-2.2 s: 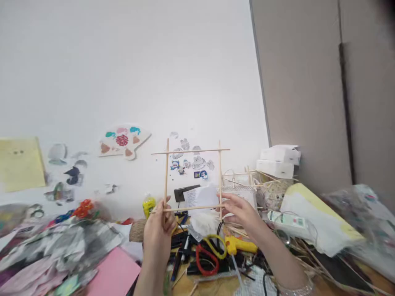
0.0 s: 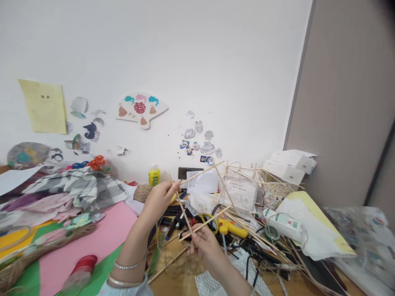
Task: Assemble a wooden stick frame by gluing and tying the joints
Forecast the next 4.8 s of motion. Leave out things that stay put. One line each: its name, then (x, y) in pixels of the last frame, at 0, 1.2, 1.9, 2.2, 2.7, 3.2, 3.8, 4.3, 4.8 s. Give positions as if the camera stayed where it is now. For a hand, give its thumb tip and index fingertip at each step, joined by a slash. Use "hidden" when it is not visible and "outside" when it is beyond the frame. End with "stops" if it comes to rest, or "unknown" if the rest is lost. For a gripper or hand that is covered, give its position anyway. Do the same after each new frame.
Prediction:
short wooden stick: (186, 218) (184, 210) (185, 212) (185, 211) (184, 210) (184, 212) (183, 212) (185, 214) (186, 215)
left hand: (180, 183)/(180, 192) (187, 182)/(186, 186) (189, 183)/(187, 189) (189, 183)/(187, 186) (190, 182)/(187, 186) (191, 184)/(189, 186) stops
right hand: (193, 233)/(192, 232) (191, 236)/(191, 234) (191, 238)/(191, 235) (191, 237)/(191, 235) (190, 238)/(189, 236) (189, 238)/(187, 238) stops

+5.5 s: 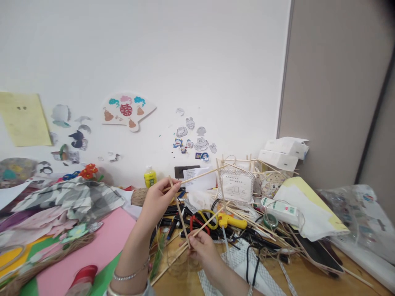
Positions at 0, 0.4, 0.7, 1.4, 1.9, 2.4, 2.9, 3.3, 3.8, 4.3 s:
wooden stick frame: (200, 201) (199, 200) (200, 200) (195, 196) (196, 197) (193, 195) (213, 211) (213, 209) (218, 206) (216, 208)
short wooden stick: (180, 214) (179, 214) (180, 215) (175, 211) (177, 211) (174, 211) (196, 221) (193, 216) (193, 195) hidden
yellow hot glue gun: (228, 220) (228, 220) (228, 220) (228, 220) (225, 218) (238, 191) (226, 181) (247, 170) (250, 168) (245, 170)
left hand: (182, 183)/(181, 186) (181, 184)/(180, 186) (183, 184)/(182, 186) (178, 182)/(177, 187) (180, 183)/(179, 185) (176, 181)/(175, 186) (200, 187)/(198, 194) (201, 190)/(199, 202) stops
right hand: (190, 235)/(189, 237) (190, 235)/(189, 238) (188, 235)/(188, 239) (222, 216)/(224, 215) (229, 220)/(229, 214) (244, 197)/(246, 194) (214, 190)/(211, 187) (232, 179)/(227, 178) (232, 177)/(226, 178) (230, 179)/(225, 178)

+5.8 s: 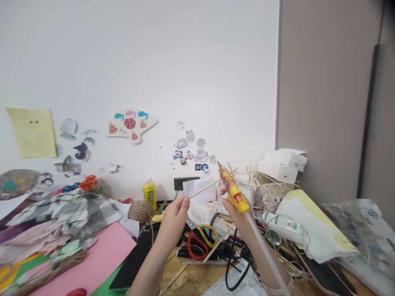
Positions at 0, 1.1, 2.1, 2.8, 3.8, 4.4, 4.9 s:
wooden stick frame: (211, 214) (210, 205) (208, 204) (207, 205) (194, 197) (198, 196) (199, 194)
short wooden stick: hidden hidden hidden hidden hidden (170, 276) (183, 263)
yellow hot glue gun: (233, 189) (215, 205) (214, 207) (214, 207) (233, 233) (228, 238) (222, 245)
left hand: (189, 197)/(184, 212) (180, 193)/(177, 209) (178, 193)/(176, 209) (178, 193)/(174, 209) (168, 192)/(167, 206) (171, 192)/(171, 207) (167, 190)/(170, 201)
right hand: (224, 198)/(221, 192) (209, 212)/(207, 213) (206, 214)/(206, 216) (206, 214)/(206, 215) (235, 234)/(235, 230) (195, 249)/(191, 243) (181, 275)/(182, 283)

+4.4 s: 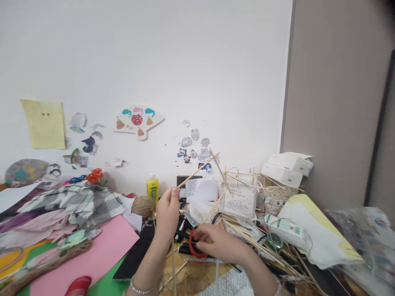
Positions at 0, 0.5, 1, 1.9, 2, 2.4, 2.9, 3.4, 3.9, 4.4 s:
wooden stick frame: (202, 194) (204, 192) (210, 199) (214, 205) (214, 205) (214, 205) (216, 205) (218, 206) stops
short wooden stick: (174, 269) (186, 259) (205, 222) (200, 216) (200, 216) (199, 216) (200, 215) stops
yellow hot glue gun: (231, 237) (225, 243) (225, 243) hidden hidden hidden hidden hidden hidden hidden
left hand: (176, 188)/(176, 203) (173, 186)/(175, 197) (177, 188)/(179, 199) (180, 188)/(181, 201) (180, 188)/(181, 201) (181, 188)/(182, 201) (182, 190)/(182, 202) (183, 190)/(183, 203) (185, 190)/(185, 203) (187, 191)/(187, 204)
right hand: (198, 246)/(193, 239) (184, 269)/(185, 277) (203, 229)/(200, 239) (200, 225)/(208, 237) (200, 224)/(208, 236) stops

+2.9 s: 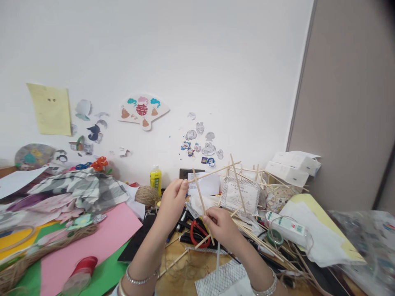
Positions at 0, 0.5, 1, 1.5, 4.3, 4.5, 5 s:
wooden stick frame: (220, 198) (222, 199) (223, 199) (224, 200) (224, 207) stops
left hand: (187, 181)/(186, 193) (188, 181)/(188, 194) (190, 181)/(189, 194) (192, 182)/(192, 195) (201, 191)/(199, 186) (201, 190)/(199, 186) (200, 187)/(198, 195)

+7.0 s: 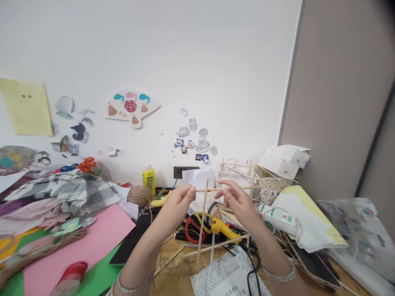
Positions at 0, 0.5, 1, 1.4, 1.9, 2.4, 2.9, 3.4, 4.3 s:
wooden stick frame: (226, 215) (230, 213) (230, 213) (231, 217) (232, 220) (233, 224) (237, 234) stops
left hand: (195, 187)/(192, 201) (205, 192)/(195, 198) (203, 190)/(193, 198) (203, 190)/(193, 197) (200, 189)/(193, 196) (198, 189)/(191, 197) (193, 194)/(186, 202) stops
right hand: (222, 189)/(218, 184) (224, 188)/(221, 193) (222, 188)/(219, 193) (222, 188)/(219, 194) (222, 190)/(219, 197) (222, 192)/(221, 201) (221, 200)/(218, 209) (222, 204)/(217, 213) (223, 200)/(220, 210)

